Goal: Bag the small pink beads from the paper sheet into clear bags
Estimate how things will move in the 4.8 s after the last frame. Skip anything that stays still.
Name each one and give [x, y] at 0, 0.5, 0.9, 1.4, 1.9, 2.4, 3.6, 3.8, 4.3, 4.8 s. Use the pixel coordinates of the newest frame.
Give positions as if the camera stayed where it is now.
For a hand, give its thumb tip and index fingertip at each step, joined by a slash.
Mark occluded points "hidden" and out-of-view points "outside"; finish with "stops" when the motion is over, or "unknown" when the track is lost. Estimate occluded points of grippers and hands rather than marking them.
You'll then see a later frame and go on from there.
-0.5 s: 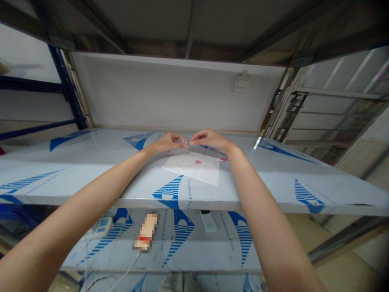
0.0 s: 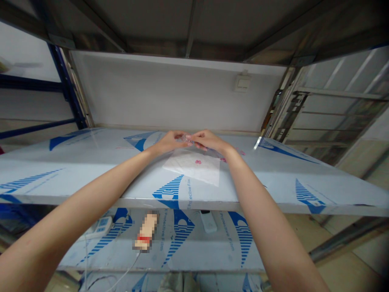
clear bag with pink beads: [185, 145] [185, 143] [187, 141] [186, 143] [186, 148] [213, 151] [230, 149] stops
empty clear plastic bag: hidden hidden hidden hidden hidden hidden [183, 144] [188, 142] [190, 133] [184, 141]
left hand: [193, 145]/[193, 140] [184, 130]/[184, 134] [186, 130]/[185, 131] [187, 129]/[185, 132] [187, 131]/[185, 135] [157, 137]/[153, 132] [183, 134]/[177, 121] [184, 138]/[180, 125] [183, 141]/[182, 144] [186, 140]/[184, 144]
right hand: [186, 139]/[194, 147] [189, 135]/[192, 136] [192, 129]/[192, 121] [191, 131]/[190, 126] [190, 134]/[190, 130] [221, 131]/[221, 131] [189, 143]/[186, 141] [192, 138]/[190, 138] [194, 130]/[197, 122] [183, 141]/[182, 141]

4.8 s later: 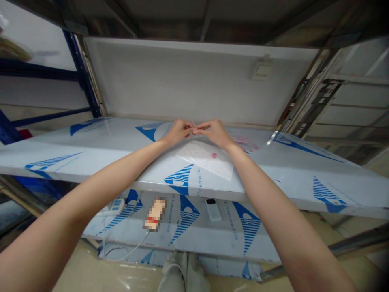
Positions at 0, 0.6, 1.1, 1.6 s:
left hand: [197, 130]/[195, 134] [194, 127]/[195, 132] [193, 128]/[191, 133] [200, 132]/[199, 125]
right hand: [194, 131]/[193, 131] [199, 126]/[196, 127] [206, 122]/[204, 123] [201, 130]/[195, 131]

